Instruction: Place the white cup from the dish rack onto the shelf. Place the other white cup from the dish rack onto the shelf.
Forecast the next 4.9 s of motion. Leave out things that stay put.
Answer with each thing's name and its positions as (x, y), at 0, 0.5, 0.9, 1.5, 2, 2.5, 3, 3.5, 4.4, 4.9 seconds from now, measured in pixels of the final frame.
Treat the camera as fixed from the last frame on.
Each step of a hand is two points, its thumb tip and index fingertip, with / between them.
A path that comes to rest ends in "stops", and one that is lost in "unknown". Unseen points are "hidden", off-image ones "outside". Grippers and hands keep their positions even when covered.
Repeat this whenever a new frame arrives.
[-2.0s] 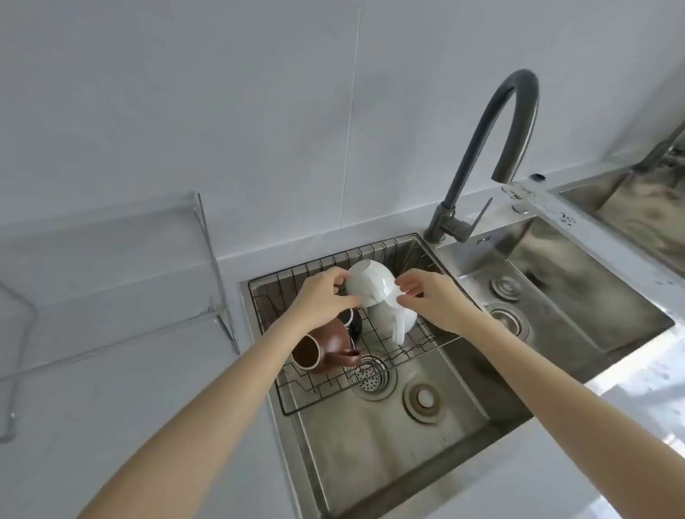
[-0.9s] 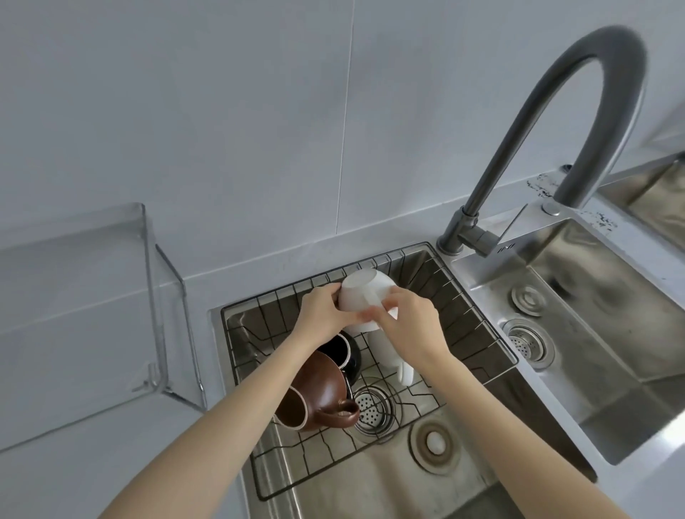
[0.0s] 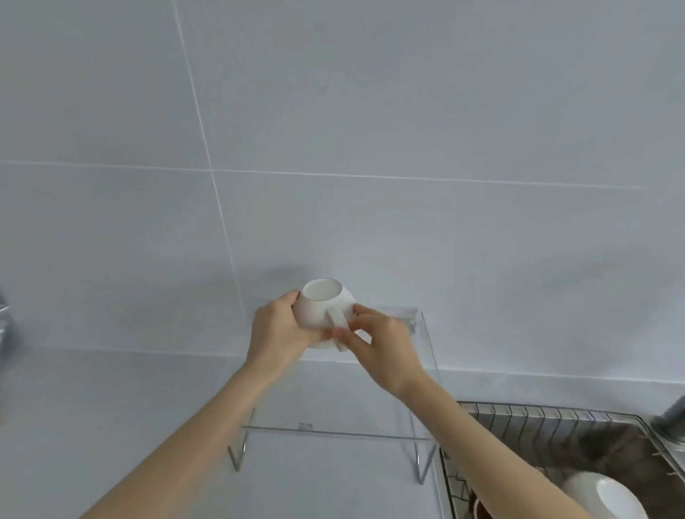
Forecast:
small white cup: (324, 305) (289, 316) (289, 320) (283, 323) stops
large white cup: (603, 500) (603, 500) (603, 500) (604, 505) (604, 509) (598, 511) (585, 437) (396, 345) (269, 370) (267, 371)
left hand: (344, 329)/(317, 311) (303, 332)/(277, 308) (302, 341)/(279, 310) (434, 367)/(422, 316) outside/(589, 460) outside/(582, 467) (605, 464)/(574, 406) (410, 382)/(380, 346) (264, 399)/(241, 377) (268, 401)/(242, 381)
right hand: (335, 327)/(342, 346) (293, 333)/(296, 344) (294, 342)/(297, 352) (458, 349)/(456, 324) (627, 513)/(646, 492) outside/(628, 498) (607, 474)/(608, 427) (410, 399)/(420, 321) (263, 409)/(280, 351) (263, 406)/(281, 354)

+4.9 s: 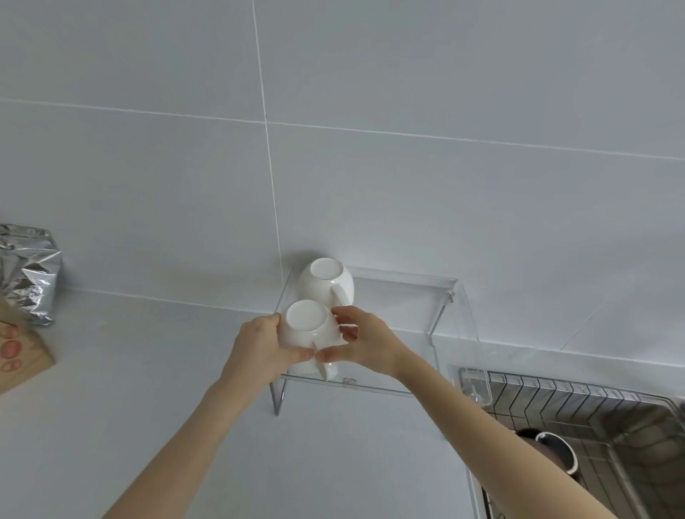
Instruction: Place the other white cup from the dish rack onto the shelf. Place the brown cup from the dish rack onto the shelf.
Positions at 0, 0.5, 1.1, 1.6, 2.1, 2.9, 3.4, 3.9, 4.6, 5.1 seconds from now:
large white cup: (308, 330) (295, 334) stops
brown cup: (546, 456) (546, 456) (543, 478) (542, 477) (550, 351) (416, 304) (412, 301) (427, 305) (415, 296) (415, 296)
black cup: (554, 447) (554, 447) (554, 447) (554, 447) (554, 447) (554, 447) (554, 447) (554, 447) (558, 463) (547, 463)
left hand: (318, 355)/(291, 336) (438, 372)/(442, 313) (547, 514)/(530, 439) (551, 516)/(528, 431) (575, 392)/(548, 304) (440, 307)/(414, 291) (442, 305)/(413, 289) (461, 302)/(434, 274) (565, 481)/(554, 419) (551, 489)/(547, 430)
right hand: (314, 360)/(327, 314) (477, 352)/(472, 327) (572, 518)/(570, 503) (568, 518)/outside (600, 393)/(597, 382) (453, 303)/(454, 304) (454, 302)/(450, 307) (497, 299)/(485, 283) (574, 490)/(594, 503) (559, 488)/(572, 495)

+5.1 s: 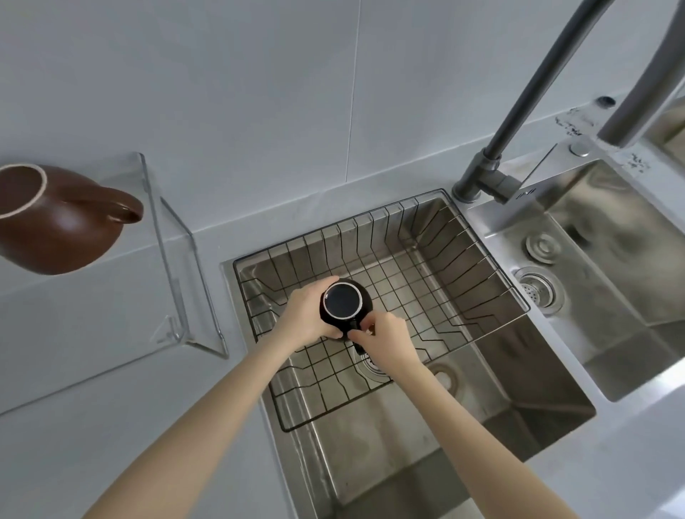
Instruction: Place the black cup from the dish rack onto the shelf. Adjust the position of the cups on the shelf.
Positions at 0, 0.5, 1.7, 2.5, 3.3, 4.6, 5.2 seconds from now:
brown cup: (53, 219) (53, 219) (53, 219) (53, 219) (53, 219) (43, 216) (13, 222)
black cup: (346, 307) (344, 275) (58, 314) (51, 320) (25, 334) outside outside
left hand: (342, 338)/(337, 279) (348, 308)/(334, 247) (28, 366)/(3, 313) (14, 370)/outside outside (32, 250)/outside outside
right hand: (350, 331)/(360, 333) (357, 299)/(363, 300) (58, 320)/(79, 314) (86, 312)/(78, 302) (83, 289)/(76, 280) (102, 200)/(96, 174) outside

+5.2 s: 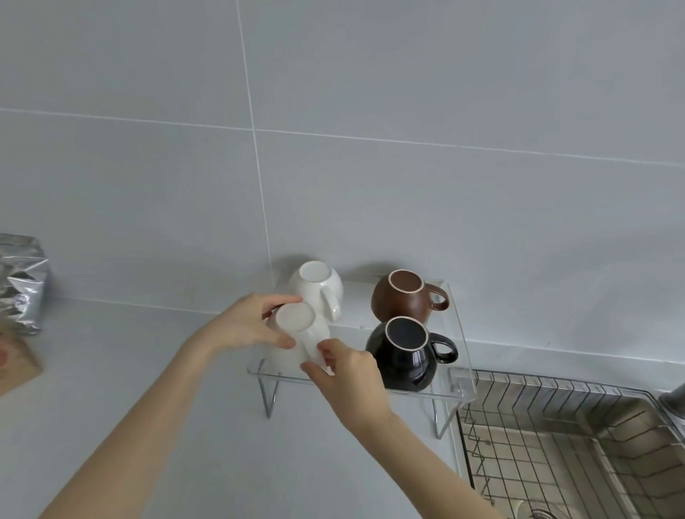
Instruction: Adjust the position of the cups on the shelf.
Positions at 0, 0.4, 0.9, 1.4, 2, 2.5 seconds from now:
left hand: (299, 353)/(309, 303) (302, 350)/(299, 309) (299, 349)/(291, 309) (302, 286)/(302, 262) (313, 284)/(312, 272) (313, 281)/(300, 282)
right hand: (304, 361)/(317, 349) (327, 351)/(326, 341) (337, 337)/(328, 327) (350, 294)/(350, 310) (353, 294)/(347, 297) (358, 289)/(351, 296)

